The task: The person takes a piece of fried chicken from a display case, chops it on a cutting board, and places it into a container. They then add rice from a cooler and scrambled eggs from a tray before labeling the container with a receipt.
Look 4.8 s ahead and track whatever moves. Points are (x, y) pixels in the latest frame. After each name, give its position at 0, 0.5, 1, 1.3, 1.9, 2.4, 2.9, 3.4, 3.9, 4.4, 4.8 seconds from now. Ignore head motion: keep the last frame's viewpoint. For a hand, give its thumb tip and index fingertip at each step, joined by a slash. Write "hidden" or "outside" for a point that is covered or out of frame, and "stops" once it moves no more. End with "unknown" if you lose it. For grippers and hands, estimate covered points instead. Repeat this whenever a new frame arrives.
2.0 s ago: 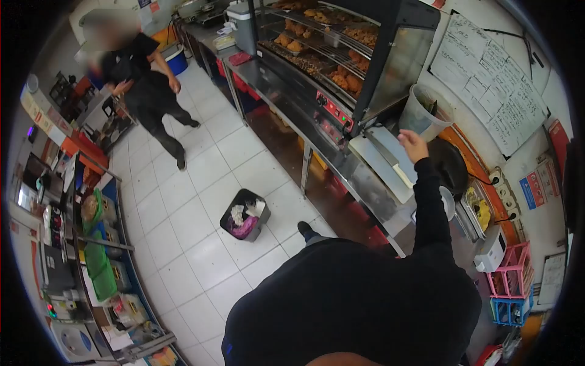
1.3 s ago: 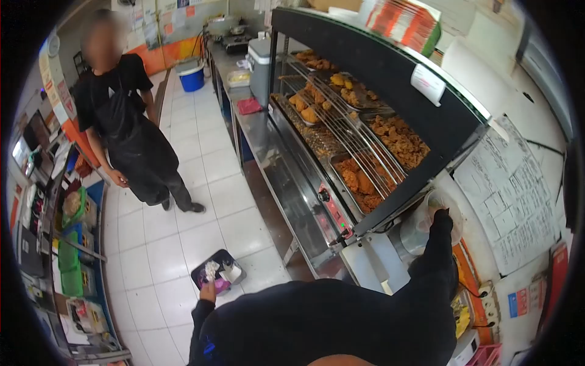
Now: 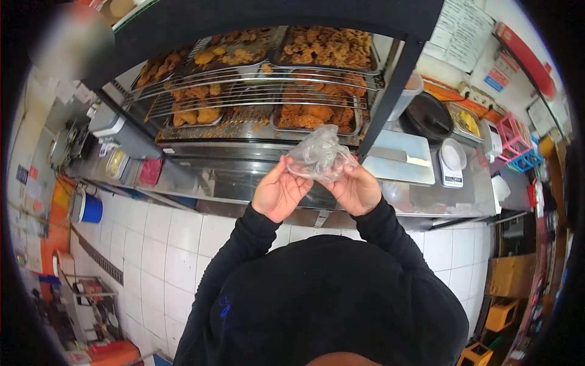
piece of fried chicken: hidden hidden hidden hidden hidden hidden hidden hidden hidden (265, 147) (397, 160)
left hand: (282, 157)/(293, 160) (304, 163)/(324, 167) (373, 178)/(373, 168) (423, 188)/(425, 181) (429, 205)/(426, 202) (324, 178)/(321, 179) (166, 199)/(167, 208) (147, 215)/(153, 220) (154, 195)/(158, 201) (202, 160)/(202, 166) (305, 174)/(305, 176)
right hand: (347, 164)/(330, 148) (338, 166)/(312, 177) (411, 159)/(379, 146) (440, 177)/(430, 158) (428, 163)/(411, 144) (410, 149)/(389, 98) (155, 67)/(155, 60) (175, 52)/(178, 48) (165, 63)/(164, 62) (274, 149)/(268, 135) (402, 163)/(401, 160)

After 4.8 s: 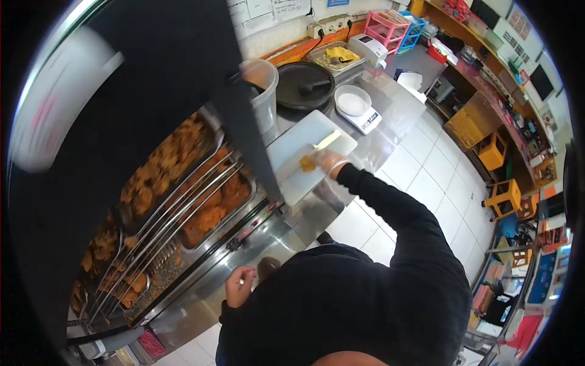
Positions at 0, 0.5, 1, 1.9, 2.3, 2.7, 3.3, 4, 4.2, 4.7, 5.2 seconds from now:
left hand: (251, 272)/(252, 271) (317, 198)/(310, 195) (315, 174)/(295, 162) (305, 157)/(296, 147) (304, 162)/(293, 151) (302, 160)/(292, 149) (303, 157)/(292, 145) unknown
right hand: (316, 164)/(312, 161) (319, 152)/(311, 149) (325, 135)/(315, 135) (337, 159)/(338, 159) (334, 159)/(336, 158) (333, 159)/(334, 159) (334, 154)/(334, 152) (335, 149)/(336, 146) (333, 150)/(334, 148) (331, 152)/(331, 151) (335, 149)/(336, 148)

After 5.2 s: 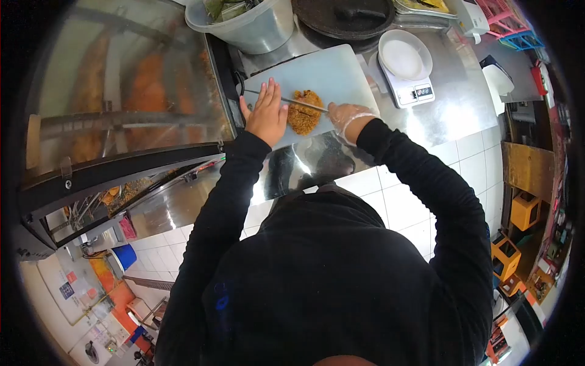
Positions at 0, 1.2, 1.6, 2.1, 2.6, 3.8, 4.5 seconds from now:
large knife with cream handle: (303, 103) (294, 112) (293, 120) (292, 119) (321, 92) (258, 129) (304, 79)
piece of fried chicken: (304, 112) (304, 112) (304, 112) (304, 112) (304, 112) (289, 111) (451, 70)
left hand: (284, 105)/(276, 84) (295, 137)/(285, 123) (301, 136)/(292, 131) (297, 135)/(280, 128) (290, 138)/(282, 132) (261, 205)/(256, 188) (332, 152)/(317, 136)
right hand: (333, 117)/(337, 114) (328, 127)/(328, 125) (324, 136)/(328, 132) (315, 132)/(323, 128) (332, 111)/(339, 116) (288, 118)/(282, 103) (453, 80)/(445, 56)

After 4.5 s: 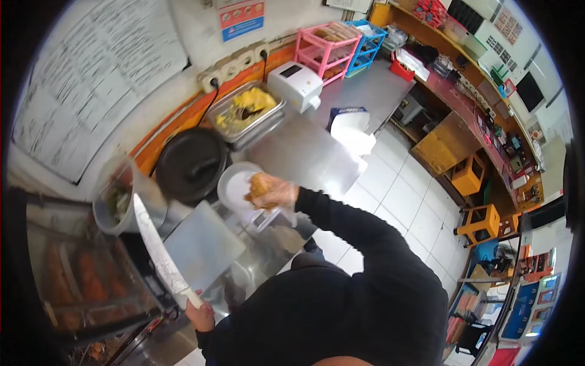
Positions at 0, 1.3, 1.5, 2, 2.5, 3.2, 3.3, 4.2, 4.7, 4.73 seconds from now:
large knife with cream handle: (167, 261) (234, 183) (237, 173) (221, 186) (194, 232) (221, 253) (219, 258) (228, 267) (234, 266) (233, 265)
piece of fried chicken: (259, 189) (334, 99) (340, 101) hidden hidden hidden hidden hidden hidden hidden
left hand: (201, 302)/(198, 291) (280, 221)/(269, 228) (283, 209)/(271, 218) (268, 237)/(257, 236) (240, 279)/(243, 271) (184, 313)/(184, 310) (183, 309)/(184, 306) (188, 303)/(184, 297) (189, 298)/(184, 290) (188, 298)/(184, 290)
right hand: (257, 201)/(249, 181) (339, 103)/(333, 98) (337, 97)/(335, 92) (334, 73)/(330, 65) (229, 255)/(221, 248) (235, 261)/(240, 257) (232, 267)/(238, 261) (243, 277)/(251, 272) (248, 278)/(256, 273) (248, 278)/(256, 273)

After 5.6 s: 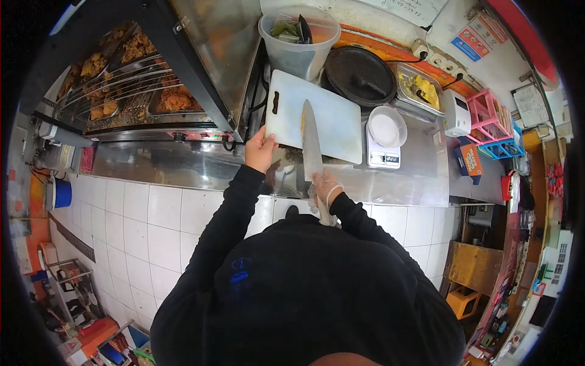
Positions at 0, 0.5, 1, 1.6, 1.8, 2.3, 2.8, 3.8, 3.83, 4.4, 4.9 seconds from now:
large knife with cream handle: (313, 156) (304, 143) (415, 200) (477, 247) (489, 221) (470, 164) (479, 163) (494, 169) (493, 171) (467, 237) (387, 219)
white plastic cutting board: (314, 117) (313, 119) (302, 126) stops
left hand: (274, 136)/(272, 124) (269, 139)/(268, 129) (249, 143)/(239, 142) (440, 218)/(434, 221) (462, 212)/(460, 215) (506, 185)/(505, 202) (499, 177)/(495, 181) (519, 195)/(517, 198) (519, 198)/(517, 201) (491, 279)/(488, 277) (437, 271)/(434, 273)
right hand: (312, 173)/(314, 176) (310, 159)/(305, 163) (416, 216)/(413, 223) (474, 257)/(471, 259) (491, 228)/(487, 231) (485, 167)/(482, 174) (493, 167)/(489, 161) (474, 161)/(474, 157) (471, 162)/(471, 158) (466, 159)/(465, 158) (502, 144)/(501, 137)

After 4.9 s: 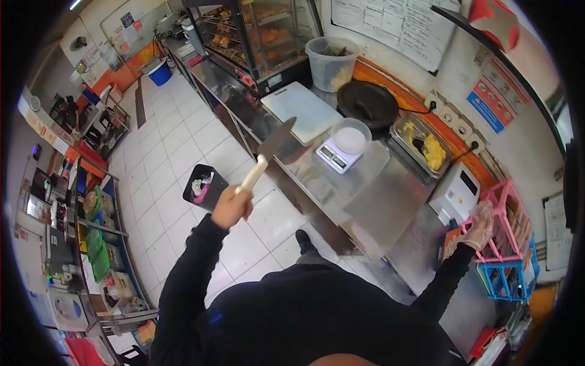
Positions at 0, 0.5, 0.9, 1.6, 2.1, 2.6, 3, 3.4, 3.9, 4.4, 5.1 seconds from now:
large knife with cream handle: (270, 151) (294, 105) (297, 98) (297, 98) hidden hidden hidden hidden hidden hidden hidden
gray cooler lid: hidden hidden hidden (188, 21) (188, 21) (188, 21) (191, 15) (190, 13) (175, 6) (175, 4) (185, 13)
paper-wrapped rice ball: hidden hidden hidden hidden hidden hidden hidden hidden hidden (218, 23) (168, 51)
left hand: (248, 194)/(249, 203) (293, 120)/(287, 121) (233, 130)/(226, 138) (158, 190)/(157, 192) (172, 149)/(171, 146) (170, 53)/(168, 51) (184, 27)/(183, 17) (183, 25)/(188, 16) (172, 6)/(173, 2) (171, 6)/(173, 3) (183, 20)/(180, 14)
right hand: (484, 213)/(487, 205) (337, 88)/(337, 86) (260, 75)/(263, 77) (196, 65)/(196, 68) (190, 53)/(190, 56) (182, 45)/(183, 47) (185, 33)/(188, 35) (183, 29)/(186, 30) (189, 13)/(191, 13) (213, 28)/(217, 25) (165, 53)/(168, 50)

